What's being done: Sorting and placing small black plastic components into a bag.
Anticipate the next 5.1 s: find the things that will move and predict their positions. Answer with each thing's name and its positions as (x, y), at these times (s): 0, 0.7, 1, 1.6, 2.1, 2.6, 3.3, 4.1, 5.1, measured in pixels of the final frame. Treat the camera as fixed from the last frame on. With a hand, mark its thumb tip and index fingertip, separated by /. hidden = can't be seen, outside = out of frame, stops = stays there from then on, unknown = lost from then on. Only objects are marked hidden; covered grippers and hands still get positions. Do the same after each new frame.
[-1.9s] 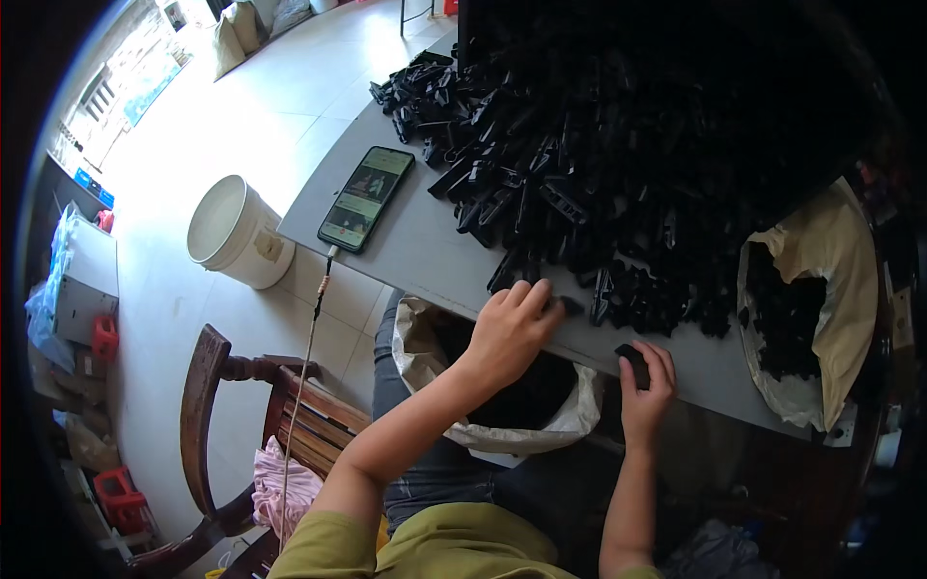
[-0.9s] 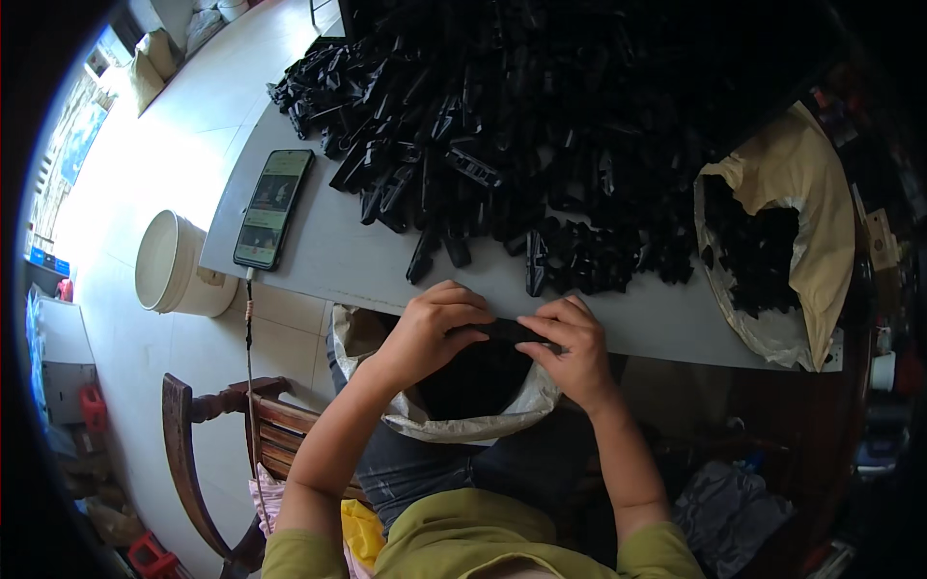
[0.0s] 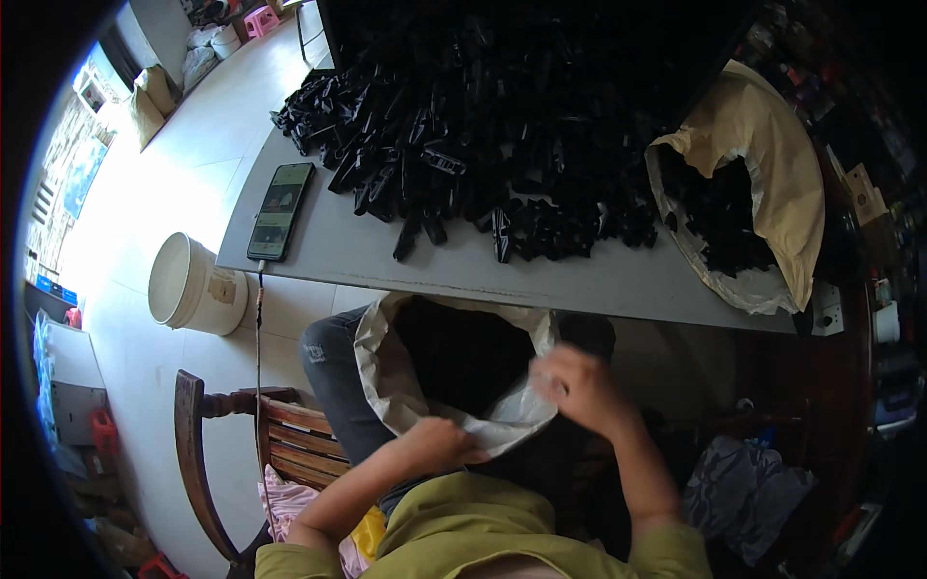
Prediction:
long black plastic shell: (501, 236) (492, 242) (477, 237) (490, 285) hidden hidden hidden hidden hidden
small black plastic clip: hidden (552, 252) (553, 242) (531, 300) hidden hidden hidden hidden hidden
long black plastic shell: (433, 226) (433, 226) (433, 226) (433, 226) (438, 233) (487, 282) hidden hidden hidden
small black plastic clip: hidden hidden hidden (550, 256) (548, 254) (526, 285) hidden hidden hidden
long black plastic shell: hidden hidden hidden hidden hidden (431, 223) (435, 228) (476, 285) hidden
long black plastic shell: (406, 237) (406, 237) (406, 237) (406, 237) (406, 237) (406, 237) (406, 237) (406, 237) (479, 259)
left hand: (485, 460)/(454, 452) (491, 261)/(495, 237) (474, 260)/(476, 232) (473, 298)/(481, 276) (433, 260)/(442, 233) (485, 301)/(490, 278) (449, 238)/(435, 215) (469, 295)/(475, 271) (467, 276)/(477, 254)
right hand: (531, 385)/(535, 371) (546, 258)/(553, 242) (550, 243)/(555, 228) (520, 310)/(521, 280) (547, 266)/(548, 242) (525, 291)/(531, 268) (506, 235)/(519, 222) (505, 299)/(506, 271) (580, 250)/(564, 227)

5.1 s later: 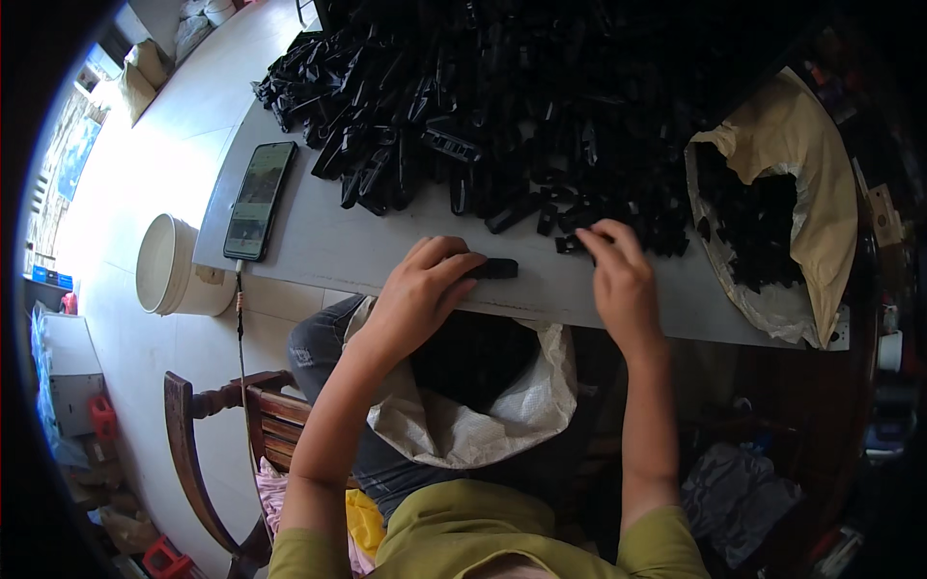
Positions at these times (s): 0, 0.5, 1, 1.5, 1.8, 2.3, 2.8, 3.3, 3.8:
long black plastic shell: (485, 269) (498, 277) (488, 283) (503, 305) (503, 305) (503, 305) hidden hidden hidden
small black plastic clip: (571, 245) (549, 256) (528, 289) hidden hidden hidden hidden hidden hidden
long black plastic shell: (514, 213) (514, 213) (514, 213) (515, 212) (486, 255) (498, 281) (519, 305) (519, 305) hidden
small black plastic clip: hidden hidden (540, 218) (533, 223) (559, 255) (557, 286) hidden hidden hidden
long black plastic shell: hidden hidden hidden hidden (508, 195) (508, 195) (512, 194) (505, 226) (502, 285)
small black plastic clip: hidden hidden hidden hidden hidden hidden (578, 225) (541, 292) (542, 282)
long black plastic shell: hidden hidden hidden hidden hidden hidden hidden (522, 253) (529, 232)
left hand: (470, 282)/(483, 257) (477, 289)/(484, 267) (477, 290)/(483, 268) (500, 229)/(502, 202) (488, 255)/(490, 234) (478, 291)/(484, 268) (497, 240)/(502, 215) (489, 256)/(513, 227) (491, 300)/(501, 280)
right hand: (600, 255)/(584, 229) (554, 264)/(547, 232) (513, 303)/(514, 272) (542, 236)/(536, 212) (545, 264)/(555, 245) (540, 292)/(541, 267) (583, 242)/(573, 218) (536, 299)/(545, 275) (524, 290)/(537, 269)

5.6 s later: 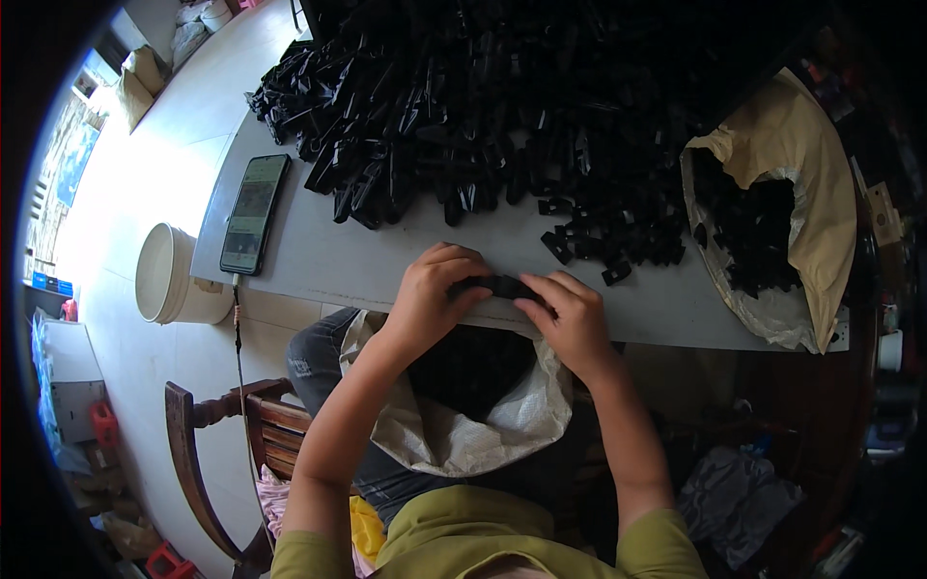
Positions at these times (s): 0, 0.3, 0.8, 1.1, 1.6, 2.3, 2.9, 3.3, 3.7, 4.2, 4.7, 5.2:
long black plastic shell: (481, 285) (499, 300) hidden hidden hidden hidden hidden hidden hidden hidden hidden hidden
small black plastic clip: (526, 291) (539, 307) hidden hidden hidden hidden hidden hidden hidden hidden hidden hidden
long black plastic shell: hidden hidden hidden (452, 225) (462, 289) (481, 337) hidden hidden hidden hidden hidden hidden
small black plastic clip: hidden hidden (552, 262) (568, 286) (516, 285) hidden hidden hidden hidden hidden hidden hidden
long black plastic shell: hidden hidden hidden hidden (471, 251) (471, 251) (502, 294) (500, 304) (506, 316) stops
small black plastic clip: hidden hidden hidden hidden hidden hidden (565, 276) (538, 310) hidden hidden hidden hidden
long black plastic shell: hidden hidden hidden hidden (435, 215) (435, 215) (435, 215) (435, 215) (443, 222) (470, 270) (479, 274) (478, 278)
small black plastic clip: hidden hidden hidden hidden hidden hidden hidden hidden (586, 246) (542, 262) (528, 267) (523, 280)
left hand: (481, 296)/(485, 273) (489, 310)/(495, 287) (476, 231)/(467, 197) (461, 244)/(448, 209) (449, 296)/(447, 278) (464, 318)/(474, 289) (477, 303)/(485, 279) (482, 308)/(494, 289) (438, 238)/(440, 217) (465, 286)/(469, 266) stops
right hand: (519, 303)/(518, 272) (521, 318)/(523, 293) (544, 271)/(545, 249) (558, 288)/(567, 270) (510, 293)/(517, 270) (594, 292)/(589, 278) (552, 288)/(549, 265) (521, 318)/(522, 288) (587, 259)/(593, 239) (544, 264)/(540, 240) (519, 276)/(515, 255) (510, 291)/(507, 263)

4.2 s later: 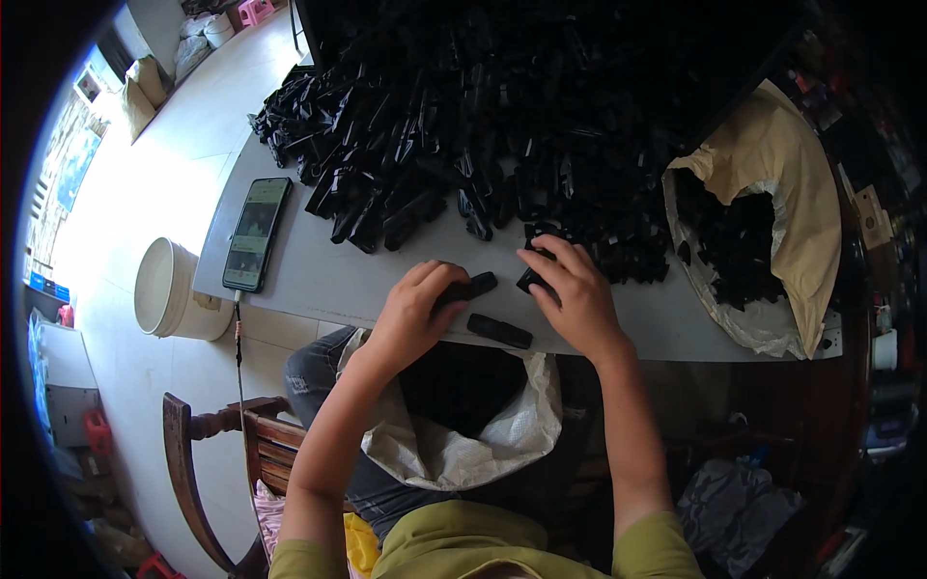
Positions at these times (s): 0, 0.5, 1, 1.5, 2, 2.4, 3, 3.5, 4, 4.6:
long black plastic shell: (466, 289) (474, 293) (473, 298) (479, 332) (479, 332) (479, 332) (479, 332) hidden hidden hidden
small black plastic clip: (535, 282) (521, 287) (516, 299) hidden hidden hidden hidden hidden hidden hidden
long black plastic shell: hidden hidden hidden hidden (496, 277) (478, 295) (479, 296) hidden hidden hidden
small black plastic clip: hidden hidden hidden (551, 271) (570, 273) (533, 304) hidden hidden hidden hidden
long black plastic shell: hidden hidden hidden hidden hidden hidden hidden (475, 238) (483, 281) (478, 302)
small black plastic clip: hidden hidden hidden hidden hidden hidden hidden (549, 284) (550, 287) (527, 308)
left hand: (461, 304)/(465, 285) (463, 308)/(467, 285) (463, 310)/(468, 288) (465, 284)/(485, 263) (504, 283)/(512, 261) (473, 306)/(479, 286) (472, 294)/(480, 274) (472, 259)/(467, 233) (484, 303)/(489, 276) (475, 318)/(478, 298)
right hand: (536, 284)/(532, 260) (512, 295)/(509, 275) (504, 310)/(502, 283) (538, 300)/(537, 276) (562, 287)/(558, 260) (521, 311)/(523, 283) (499, 289)/(495, 262) (540, 286)/(547, 268) (537, 297)/(543, 277) (514, 323)/(514, 296)

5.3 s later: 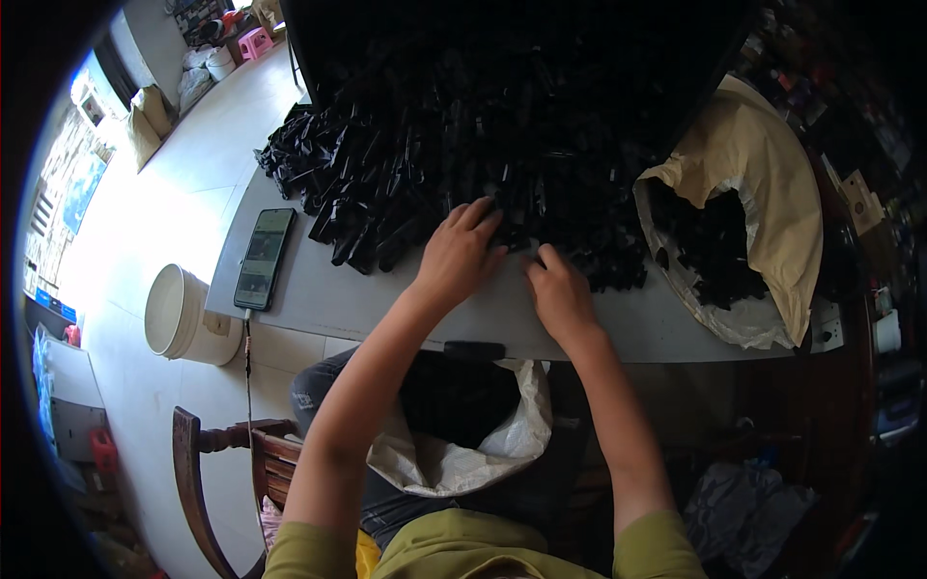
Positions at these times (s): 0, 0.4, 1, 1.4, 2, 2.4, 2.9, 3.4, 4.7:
long black plastic shell: (490, 217) (454, 284) (476, 318) (465, 319) hidden hidden hidden hidden hidden
small black plastic clip: (535, 258) (534, 306) (528, 321) (506, 322) hidden hidden hidden hidden hidden
long black plastic shell: hidden (472, 279) (475, 285) (475, 285) (481, 286) (464, 295) (461, 308) hidden hidden
small black plastic clip: hidden hidden hidden hidden (545, 263) (526, 295) (508, 312) hidden hidden
small black plastic clip: hidden hidden hidden hidden hidden hidden hidden (570, 284) (508, 326)
left hand: (492, 246)/(496, 216) (460, 304)/(462, 282) (467, 330)/(469, 310) (463, 331)/(466, 313) (474, 301)/(478, 270) (475, 306)/(480, 282) (461, 323)/(465, 304) (413, 242)/(412, 201) (465, 332)/(470, 310)
right hand: (532, 272)/(528, 257) (531, 313)/(538, 297) (511, 331)/(514, 310) (491, 328)/(492, 308) (538, 272)/(535, 243) (514, 299)/(513, 283) (491, 324)/(491, 300) (555, 296)/(567, 278) (495, 337)/(498, 307)

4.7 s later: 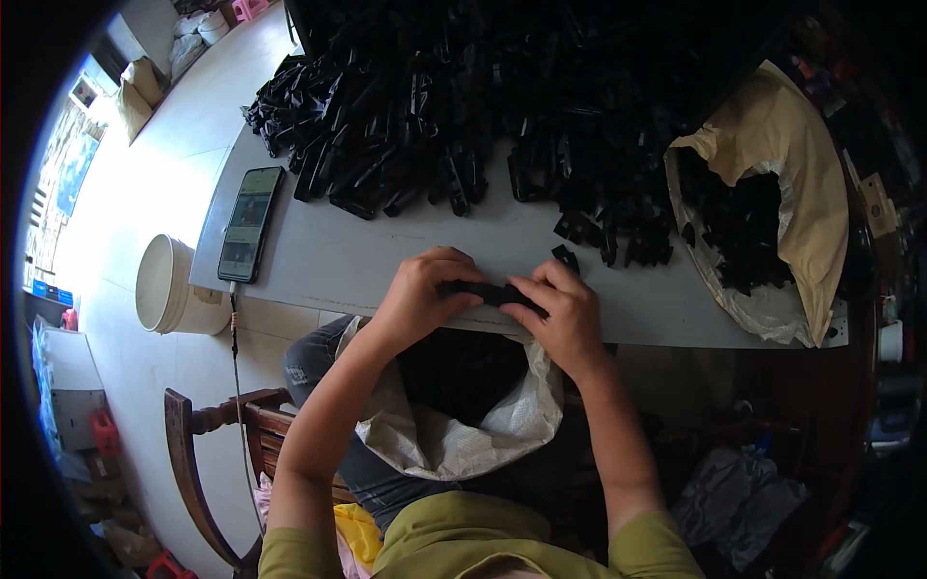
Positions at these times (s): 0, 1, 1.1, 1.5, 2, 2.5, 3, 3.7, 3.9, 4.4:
long black plastic shell: hidden (467, 224) (484, 261) (497, 275) (485, 293) (514, 325) (514, 325) hidden hidden hidden
small black plastic clip: hidden (585, 256) (556, 265) (551, 274) (537, 299) hidden hidden hidden hidden hidden
long black plastic shell: hidden hidden hidden hidden hidden (474, 178) (493, 274) (494, 297) (494, 302) (499, 315)
small black plastic clip: hidden hidden hidden hidden hidden hidden (554, 273) (552, 310) (538, 311) hidden
long black plastic shell: hidden hidden hidden hidden hidden hidden (552, 240) (552, 240) (552, 240) (523, 262)
small black plastic clip: hidden hidden hidden hidden hidden hidden hidden (590, 251) (590, 251) (589, 278)
left hand: (474, 304)/(481, 280) (462, 247)/(465, 219) (471, 275)/(471, 243) (480, 287)/(486, 261) (478, 305)/(479, 281) (459, 183)/(479, 166) (489, 288)/(508, 259) (478, 308)/(485, 281) (483, 315)/(492, 288) (494, 286)/(512, 265)
right hand: (508, 310)/(513, 277) (571, 262)/(569, 233) (543, 273)/(544, 241) (530, 289)/(536, 264) (513, 312)/(515, 286) (593, 255)/(590, 233) (554, 287)/(562, 268) (532, 317)/(533, 295) (520, 318)/(527, 293) (582, 288)/(592, 271)

